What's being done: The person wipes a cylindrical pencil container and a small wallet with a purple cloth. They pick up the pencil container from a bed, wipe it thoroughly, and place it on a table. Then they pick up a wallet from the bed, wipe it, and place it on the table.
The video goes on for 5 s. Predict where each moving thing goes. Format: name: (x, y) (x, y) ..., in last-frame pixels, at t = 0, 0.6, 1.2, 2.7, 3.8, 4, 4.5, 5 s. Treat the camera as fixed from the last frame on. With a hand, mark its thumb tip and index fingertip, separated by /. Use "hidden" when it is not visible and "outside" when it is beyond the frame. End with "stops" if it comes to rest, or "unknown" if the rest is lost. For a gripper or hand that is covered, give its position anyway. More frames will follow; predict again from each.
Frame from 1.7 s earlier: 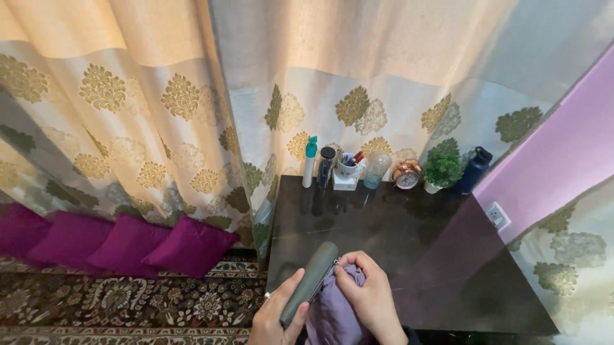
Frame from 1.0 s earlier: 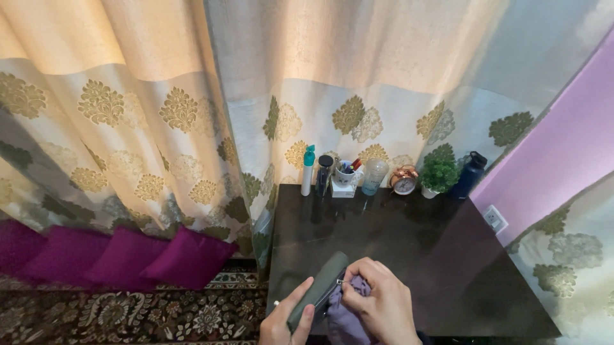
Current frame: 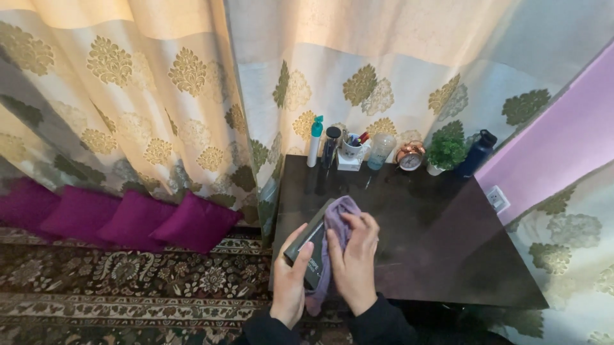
small olive-green wallet: (311, 245) (308, 247) (301, 254) hidden (292, 304) (301, 306) (290, 309) (300, 296)
purple cloth: (335, 235) (337, 267) (320, 271) (322, 291) (326, 207) (318, 233) (297, 273) (305, 248)
left hand: (313, 244)/(306, 224) (311, 266)/(296, 242) (310, 278)/(299, 242) (294, 272)/(303, 253) (281, 277)/(282, 267) (277, 264)/(282, 257) (283, 262)/(286, 246) (289, 264)/(288, 245)
right hand: (330, 235)/(337, 222) (330, 265)/(354, 252) (313, 279)/(324, 261) (290, 331)/(289, 300) (370, 182)/(351, 167) (359, 216)/(352, 205) (285, 282)/(293, 245) (302, 251)/(306, 232)

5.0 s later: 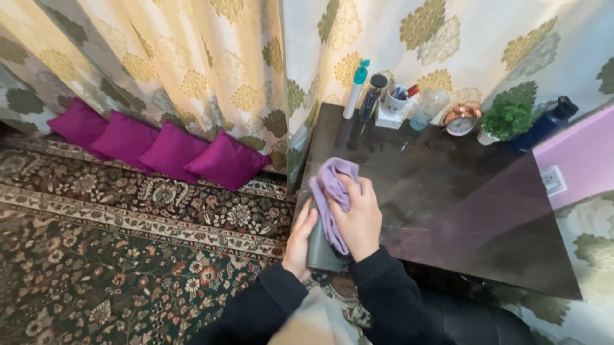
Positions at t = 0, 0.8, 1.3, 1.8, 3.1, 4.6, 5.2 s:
small olive-green wallet: (321, 241) (309, 218) (292, 226) (310, 218) (309, 226) (294, 204) (313, 197)
purple cloth: (333, 196) (334, 204) (318, 213) (360, 218) (360, 226) (315, 236) (295, 223)
left hand: (314, 210)/(315, 192) (298, 208)/(302, 195) (298, 207)/(306, 199) (287, 214)/(309, 204) (312, 258)/(315, 196) (303, 225)/(308, 209) (271, 200)/(306, 198)
right hand: (329, 199)/(336, 181) (323, 209)/(351, 188) (309, 218)/(321, 198) (364, 212)/(377, 194) (365, 243)/(367, 228) (300, 262)/(307, 239) (289, 242)/(288, 224)

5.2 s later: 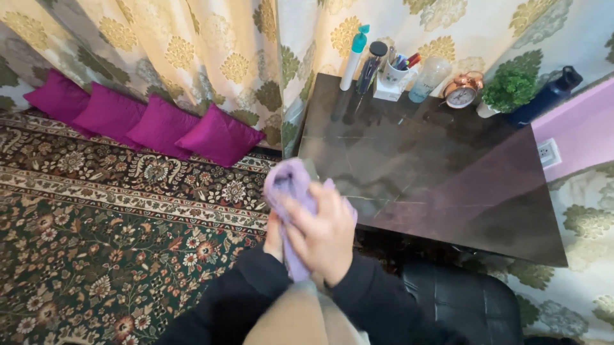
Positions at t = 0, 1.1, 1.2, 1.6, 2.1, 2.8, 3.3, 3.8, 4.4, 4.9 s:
small olive-green wallet: (311, 174) (298, 205) (297, 208) (293, 205) (265, 197) (307, 203) (305, 201) (306, 184) (300, 194) (302, 192)
purple cloth: (293, 201) (309, 191) (324, 186) (313, 194) (298, 207) (356, 179) (335, 182) (314, 207) (325, 190) (331, 187)
left hand: (267, 178)/(303, 176) (289, 190)/(305, 178) (279, 182)/(306, 176) (290, 183)/(311, 182) (243, 173)/(273, 172) (294, 190)/(303, 179) (291, 188)/(299, 177) (283, 189)/(289, 176) stops
right hand: (286, 221)/(285, 202) (307, 200)/(309, 181) (320, 194)/(322, 178) (308, 201)/(313, 188) (289, 241)/(300, 215) (329, 199)/(359, 177) (327, 196)/(327, 185) (311, 219)/(312, 212) (323, 201)/(322, 193) (325, 195)/(329, 179)

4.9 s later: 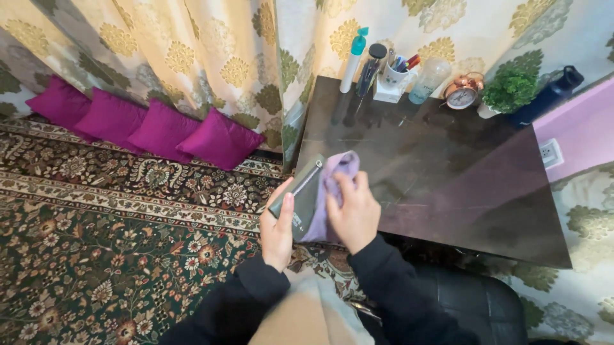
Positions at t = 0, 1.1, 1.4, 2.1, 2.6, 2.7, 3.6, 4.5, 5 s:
small olive-green wallet: (303, 196) (323, 199) (318, 201) (302, 187) (292, 194) (292, 197) (297, 199) (309, 202) (325, 189)
purple cloth: (332, 190) (350, 191) (340, 200) (301, 228) (322, 237) (330, 234) (317, 236) (325, 214) (309, 229)
left hand: (287, 193)/(291, 179) (311, 196)/(313, 181) (306, 199)/(308, 185) (280, 191)/(283, 177) (265, 187)/(276, 181) (273, 192)/(284, 184) (281, 198)/(291, 189) (307, 223)/(309, 188) (312, 221)/(308, 192)
right hand: (326, 198)/(330, 182) (340, 207)/(347, 197) (335, 207)/(338, 196) (297, 245)/(293, 233) (330, 236)/(329, 225) (348, 215)/(352, 209) (319, 243)/(322, 226) (331, 223)/(332, 210) (321, 224)/(315, 212)

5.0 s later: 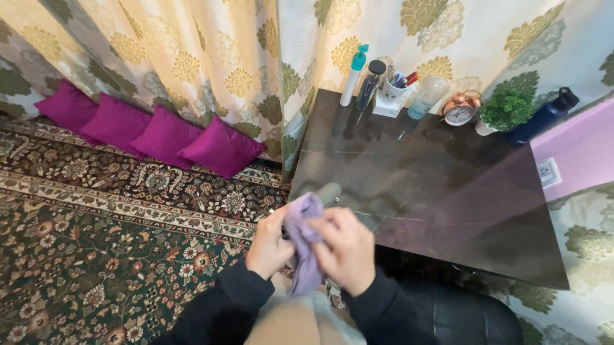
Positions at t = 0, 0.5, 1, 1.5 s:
small olive-green wallet: (321, 198) (323, 223) (332, 195) (325, 130)
purple cloth: (304, 238) (345, 231) (415, 245) (420, 245)
left hand: (308, 230)/(304, 201) (327, 236)/(327, 207) (319, 189)/(325, 184) (316, 134)/(310, 140)
right hand: (316, 233)/(311, 221) (352, 228)/(349, 217) (428, 230)/(431, 227) (436, 233)/(443, 235)

